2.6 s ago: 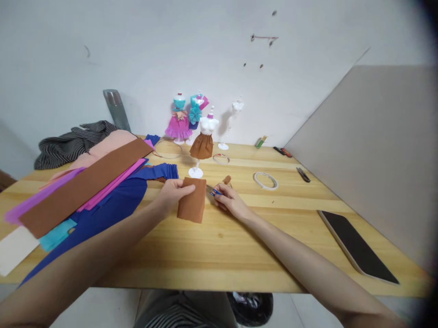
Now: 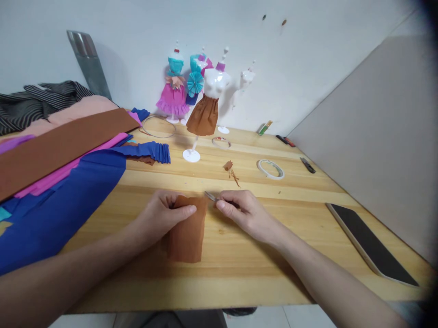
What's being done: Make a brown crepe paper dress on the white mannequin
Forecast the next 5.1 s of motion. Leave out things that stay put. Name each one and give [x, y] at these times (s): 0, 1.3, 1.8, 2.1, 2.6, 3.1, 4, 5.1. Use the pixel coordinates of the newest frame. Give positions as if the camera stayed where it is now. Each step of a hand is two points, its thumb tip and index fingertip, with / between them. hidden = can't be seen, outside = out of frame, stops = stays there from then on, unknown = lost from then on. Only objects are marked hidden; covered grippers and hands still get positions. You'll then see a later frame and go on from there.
blue thread snips: [214, 199] [216, 207] [216, 208] [215, 207] [214, 202] [213, 201] [218, 207] [204, 201]
left hand: [199, 211]/[190, 219] [201, 218]/[196, 226] [200, 218]/[193, 227] [201, 219]/[193, 228] [202, 217]/[197, 224] [203, 219]/[196, 225] [202, 220]/[188, 228] [198, 208]/[180, 223]
right hand: [214, 202]/[229, 218] [214, 205]/[232, 219] [213, 206]/[231, 221] [213, 205]/[232, 220] [214, 202]/[232, 218] [213, 201]/[213, 217] [202, 214]/[211, 216] [207, 202]/[213, 217]

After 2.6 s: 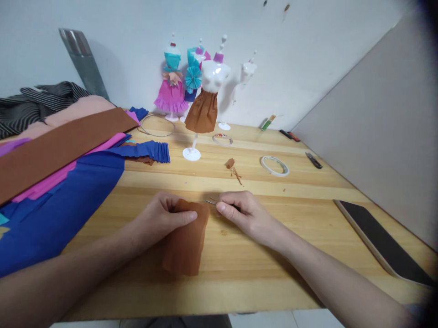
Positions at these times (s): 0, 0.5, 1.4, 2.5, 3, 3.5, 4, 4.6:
blue thread snips: [214, 202] [213, 202] [218, 208] [203, 202] [200, 206] [198, 208] stops
left hand: [202, 219]/[197, 227] [203, 221]/[196, 228] [202, 223]/[187, 231] [197, 209]/[179, 226] [197, 210]/[173, 222] stops
right hand: [214, 203]/[234, 219] [213, 202]/[214, 218] [201, 216]/[211, 217] [206, 204]/[213, 219] [202, 208]/[212, 223] [199, 209]/[213, 225] [198, 208]/[214, 221] [198, 208]/[216, 221]

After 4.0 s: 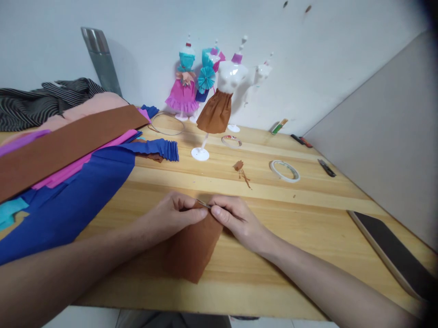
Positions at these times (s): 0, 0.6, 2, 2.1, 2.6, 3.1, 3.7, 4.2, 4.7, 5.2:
blue thread snips: [207, 206] [207, 206] [216, 205] [216, 206] [213, 207] [208, 207] stops
right hand: [209, 207]/[224, 221] [209, 206]/[225, 221] [215, 211]/[218, 211] stops

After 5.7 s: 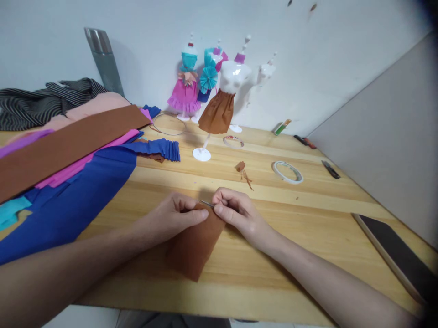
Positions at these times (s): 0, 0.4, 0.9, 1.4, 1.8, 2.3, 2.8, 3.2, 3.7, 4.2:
brown crepe paper piece: [195, 242] [194, 243] [193, 244] [193, 244] [194, 244] [196, 242] [184, 256] [179, 233] [160, 180] [156, 176]
blue thread snips: [209, 204] [210, 208] [210, 208] [208, 208] [208, 206] [218, 185] [223, 209] [230, 189] [236, 196] [218, 183]
left hand: [209, 213]/[185, 223] [209, 213]/[184, 222] [209, 213]/[185, 223] [209, 214]/[184, 223] [210, 213]/[184, 223] [211, 213]/[188, 226] [203, 225]/[216, 208] [196, 206]/[200, 188] [171, 156]/[172, 152] [165, 153]/[167, 149]
right hand: [212, 204]/[221, 213] [213, 211]/[220, 215] [209, 211]/[217, 215] [208, 207]/[217, 215] [209, 205]/[220, 214] [220, 187]/[222, 194] [212, 214]/[192, 192] [223, 193]/[213, 181] [236, 197]/[222, 186] [205, 173]/[209, 174]

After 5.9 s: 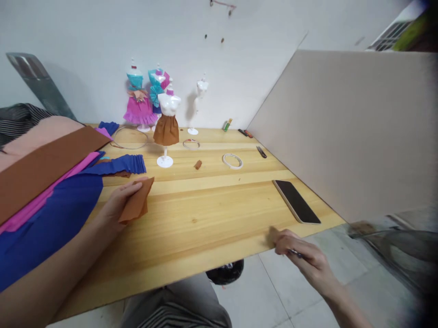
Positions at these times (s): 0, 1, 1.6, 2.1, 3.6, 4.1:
brown crepe paper piece: [137, 201] [165, 209] [167, 160] [178, 137] [165, 147] [176, 145]
blue thread snips: [294, 252] [234, 184] [201, 124] [226, 117] hidden [194, 169]
left hand: [147, 184]/[149, 179] [172, 182]/[174, 164] [172, 137]/[174, 137] [173, 135]/[164, 142] [146, 134]/[153, 158] outside/[19, 67]
right hand: [287, 250]/[286, 259] [223, 179]/[214, 182] [180, 136]/[187, 137] [212, 124]/[204, 132] [179, 144]/[170, 143] [174, 140]/[173, 137]

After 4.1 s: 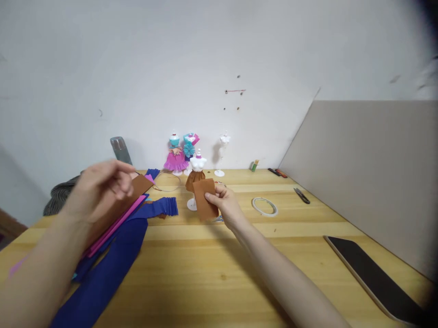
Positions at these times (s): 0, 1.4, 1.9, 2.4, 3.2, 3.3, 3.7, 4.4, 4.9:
brown crepe paper piece: [205, 199] [205, 203] [201, 182] [198, 169] [197, 167] [197, 167] [199, 167] [200, 173] [203, 171]
left hand: [122, 161]/[135, 171] [209, 204]/[205, 198] [193, 182]/[192, 179] [193, 168]/[191, 164] [195, 165]/[193, 160] [195, 165]/[192, 160] [192, 164]/[190, 164] stops
right hand: [204, 195]/[203, 191] [203, 195]/[206, 195] [215, 178]/[214, 176] [209, 162]/[210, 163] [208, 160]/[213, 164] [208, 160]/[213, 164] [210, 161]/[216, 164] [214, 163]/[216, 165] [217, 160]/[216, 164]

